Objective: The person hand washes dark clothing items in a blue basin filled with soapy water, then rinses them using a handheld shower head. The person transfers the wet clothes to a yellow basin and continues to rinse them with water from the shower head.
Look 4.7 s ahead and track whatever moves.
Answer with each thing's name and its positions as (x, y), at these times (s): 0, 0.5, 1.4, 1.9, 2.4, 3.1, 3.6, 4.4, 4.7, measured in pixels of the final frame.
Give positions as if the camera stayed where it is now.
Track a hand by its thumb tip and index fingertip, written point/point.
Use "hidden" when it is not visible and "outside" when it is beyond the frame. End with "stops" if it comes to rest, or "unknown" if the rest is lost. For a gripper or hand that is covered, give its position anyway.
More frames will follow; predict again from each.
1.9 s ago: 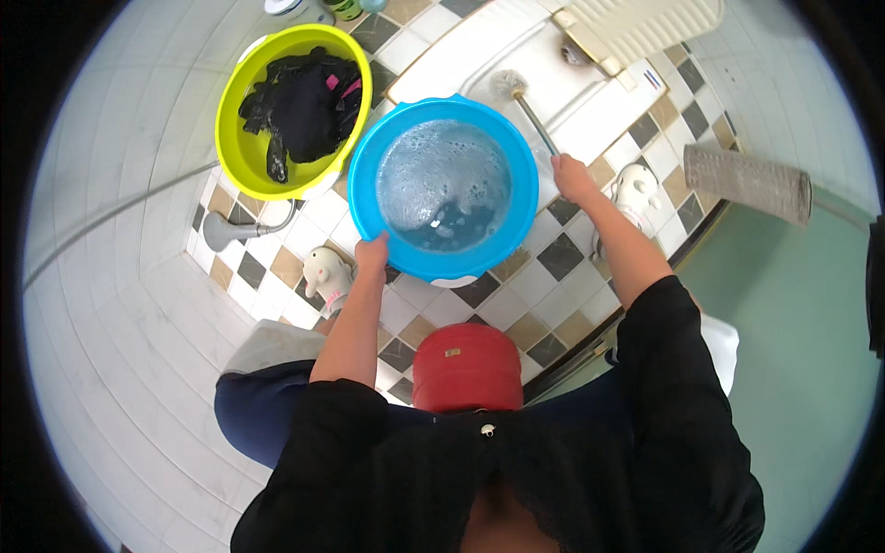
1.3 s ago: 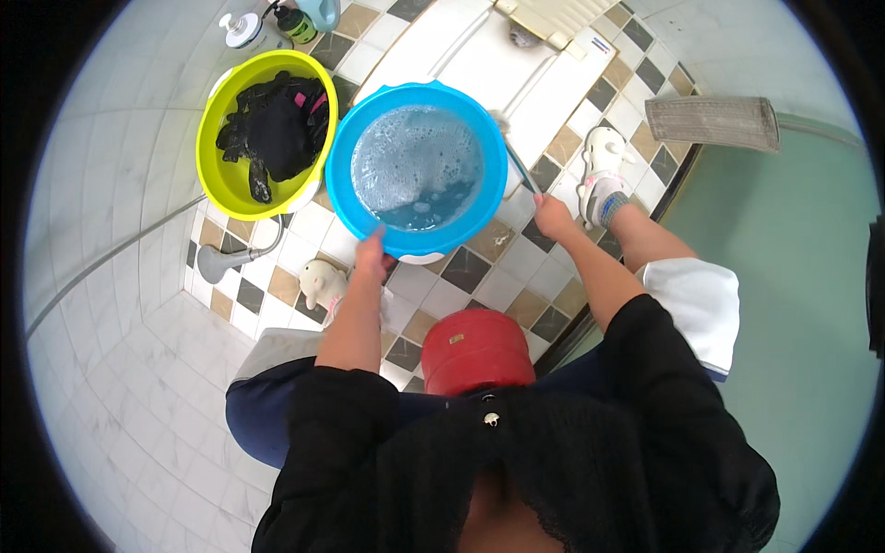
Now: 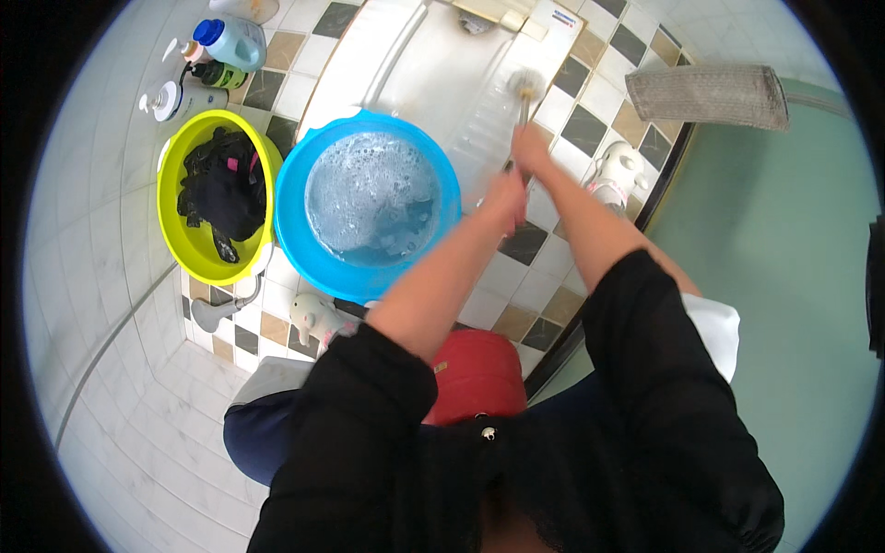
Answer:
toilet brush with metal handle: (523, 129) (511, 155) (524, 134) (540, 70) (529, 114) (494, 188) (501, 213) (510, 196) (510, 196)
left hand: (519, 168)/(524, 193) (501, 214)/(509, 237) (521, 185)/(528, 213) (530, 111)/(544, 143) (521, 156)/(528, 182) (484, 242)/(489, 267) (500, 275)/(500, 269) (507, 257)/(505, 250) (507, 258)/(506, 249)
right hand: (508, 146)/(510, 151) (505, 170)/(509, 172) (517, 130)/(525, 134) (529, 75)/(536, 84) (520, 122)/(526, 126) (482, 196)/(493, 202) (490, 231)/(491, 239) (500, 220)/(500, 229) (498, 223)/(497, 234)

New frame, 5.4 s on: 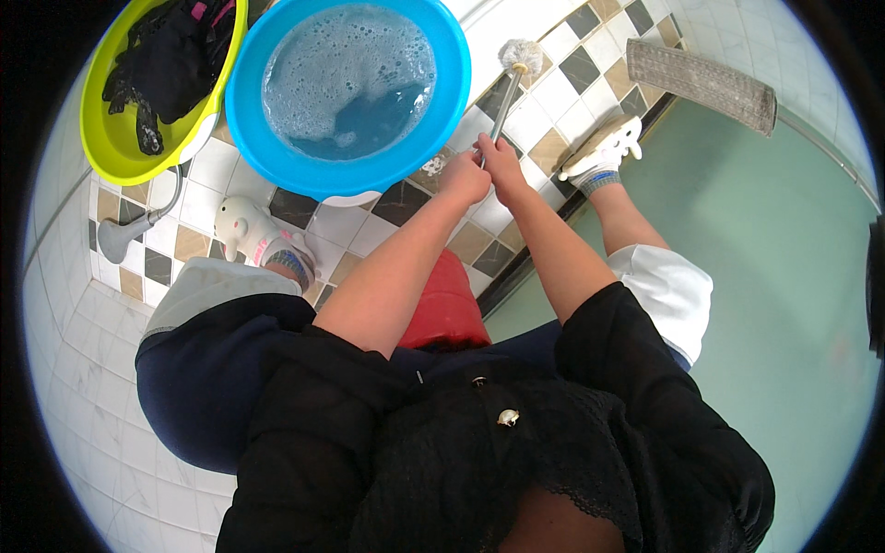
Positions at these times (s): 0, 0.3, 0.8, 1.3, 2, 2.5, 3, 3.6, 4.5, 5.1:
toilet brush with metal handle: (502, 111) (516, 115) (460, 151) (465, 127) (561, 45) (530, 65) (523, 43) (469, 64) (497, 7) outside
left hand: (482, 170)/(482, 162) (496, 171)/(496, 172) (521, 127)/(520, 117) (466, 115)/(474, 111) (442, 113)/(453, 116) (361, 79)/(379, 77) (279, 138)/(278, 128) (282, 154)/(277, 158) (411, 108)/(398, 45) (351, 85)/(345, 60)
right hand: (481, 135)/(476, 149) (505, 137)/(496, 151) (465, 189)/(456, 199) (473, 158)/(467, 167) (552, 71)/(533, 86) (519, 98)/(513, 116) (530, 74)/(522, 101) (483, 85)/(489, 89) (518, 46)/(517, 43) (495, 38)/(493, 32)

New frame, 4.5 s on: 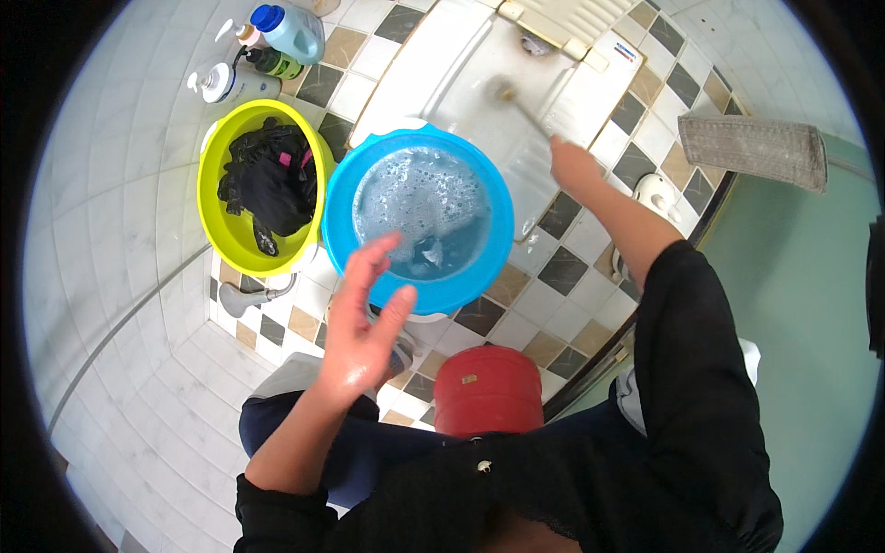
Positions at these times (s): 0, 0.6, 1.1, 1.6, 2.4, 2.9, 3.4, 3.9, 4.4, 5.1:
blue plastic basin: (418, 221) (418, 221) (418, 221) (418, 221) (418, 221) (418, 221) (418, 221) (416, 207) (424, 205) (431, 200)
toilet brush with metal handle: (532, 122) (509, 112) (513, 82) (531, 122) (507, 160) (514, 157) (546, 156) (524, 204) (540, 227) (552, 228)
left hand: (411, 289)/(400, 240) (389, 255)/(387, 229) (399, 262)/(398, 238) (397, 267)/(398, 243) (403, 267)/(404, 244) (409, 264)/(410, 242) (393, 270)/(393, 247) (352, 259)/(349, 260) (359, 251)/(358, 248) (362, 241)/(354, 235)
right hand: (559, 159)/(558, 155) (538, 153)/(537, 146) (520, 116)/(521, 121) (572, 159)/(570, 154) (542, 180)/(540, 173) (555, 170)/(550, 167) (586, 182)/(587, 175) (536, 227)/(525, 235) (545, 250)/(539, 254) (552, 253)/(554, 264)

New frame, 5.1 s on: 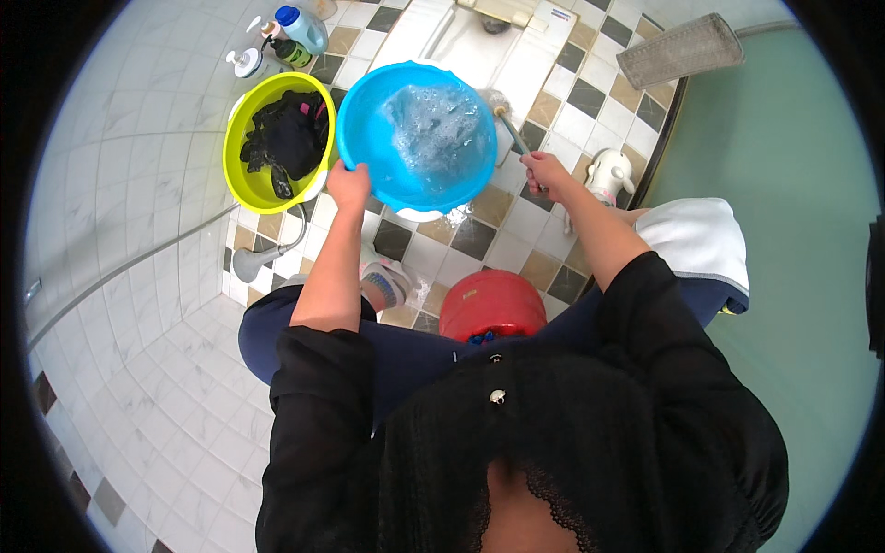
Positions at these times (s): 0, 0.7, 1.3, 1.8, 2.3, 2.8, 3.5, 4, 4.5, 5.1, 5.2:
toilet brush with metal handle: (516, 137) (560, 65) (482, 40) (498, 35) (484, 13) (475, 36) (514, 28) (499, 32) (468, 28) (523, 51) (532, 52)
left hand: (361, 164)/(354, 164) (369, 184)/(369, 187) (370, 192)/(375, 187) (375, 203)/(379, 202) (378, 201)/(381, 199) (379, 197)/(382, 195) (375, 191)/(379, 189) (379, 200)/(381, 198) stops
right hand: (521, 158)/(524, 167) (578, 85)/(577, 94) (507, 60)/(500, 67) (526, 54)/(515, 62) (514, 30)/(502, 39) (500, 48)/(487, 58) (536, 38)/(519, 49) (529, 49)/(515, 59) (495, 39)/(480, 51) (555, 67)/(533, 73) (561, 70)/(538, 76)

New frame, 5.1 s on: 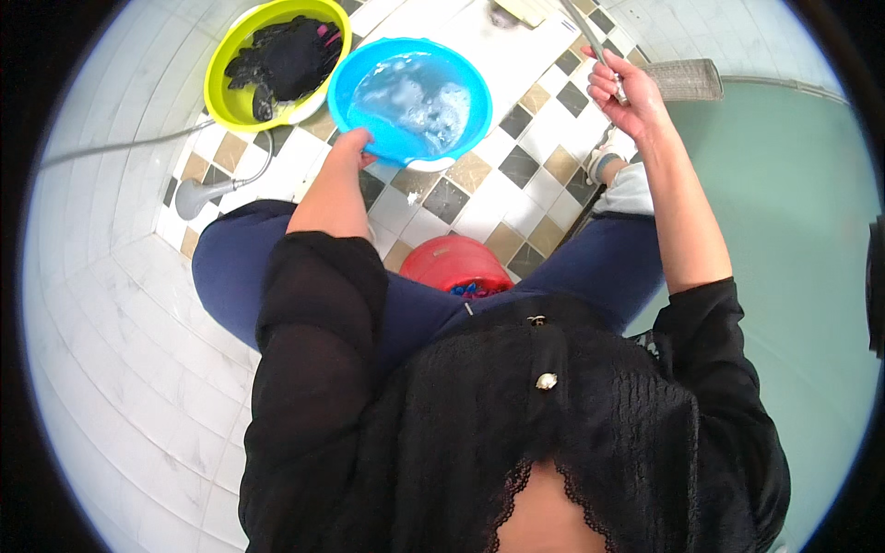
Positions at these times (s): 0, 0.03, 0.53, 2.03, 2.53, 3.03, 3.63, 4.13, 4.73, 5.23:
blue plastic basin: (409, 102) (411, 103) (410, 102) (446, 99) (441, 101) (429, 104) (424, 106) (430, 106) (419, 98) (457, 36)
toilet brush with metal handle: (588, 35) (592, 38) (626, 70) (692, 121) (689, 117) (691, 117) (674, 84) (569, 49) (627, 61) (598, 41)
left hand: (371, 137)/(370, 134) (369, 138)/(368, 135) (359, 115)/(360, 124) (388, 96)/(380, 98) (384, 109)/(377, 113) (381, 122)/(381, 129) (376, 136)/(377, 140) (376, 133)/(377, 138) (372, 121)/(371, 121) (381, 70)/(378, 70)
right hand: (607, 54)/(587, 52) (609, 58)/(589, 56) (636, 88)/(620, 84) (718, 178)/(689, 156) (717, 177)/(686, 156) (721, 179)/(689, 159) (705, 145)/(669, 126) (605, 96)/(571, 94) (647, 94)/(617, 84) (577, 39)/(574, 44)

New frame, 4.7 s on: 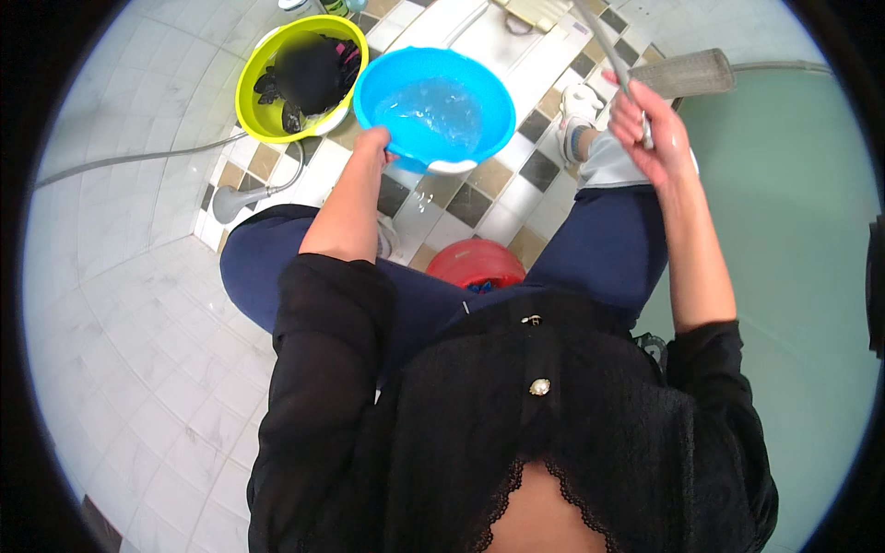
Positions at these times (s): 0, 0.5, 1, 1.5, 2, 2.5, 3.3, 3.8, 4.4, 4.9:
blue plastic basin: (434, 109) (458, 49) (509, 30) (517, 55) (510, 81) (494, 78) (552, 16) (543, 14) (557, 39) (561, 47)
toilet brush with metal handle: (610, 54) (594, 40) (617, 23) (605, 12) (544, 6) (550, 12) (658, 9) (653, 13) hidden hidden
left hand: (391, 133)/(391, 133) (389, 86)/(387, 86) (417, 42)/(407, 48) (169, 224)/(177, 206) (199, 317)/(202, 301) (205, 322)/(208, 307) (234, 264)/(241, 255) (235, 252)/(241, 244) (235, 267)/(239, 258) (196, 193)/(204, 171)
right hand: (633, 85)/(605, 79) (572, 39)/(572, 45) (597, 36)/(600, 35) (574, 45)/(579, 45) (536, 57)/(546, 43) (529, 55)/(542, 48) (615, 17)/(620, 20) (620, 15)/(622, 16) (630, 26)/(632, 26) (622, 33)/(622, 29)

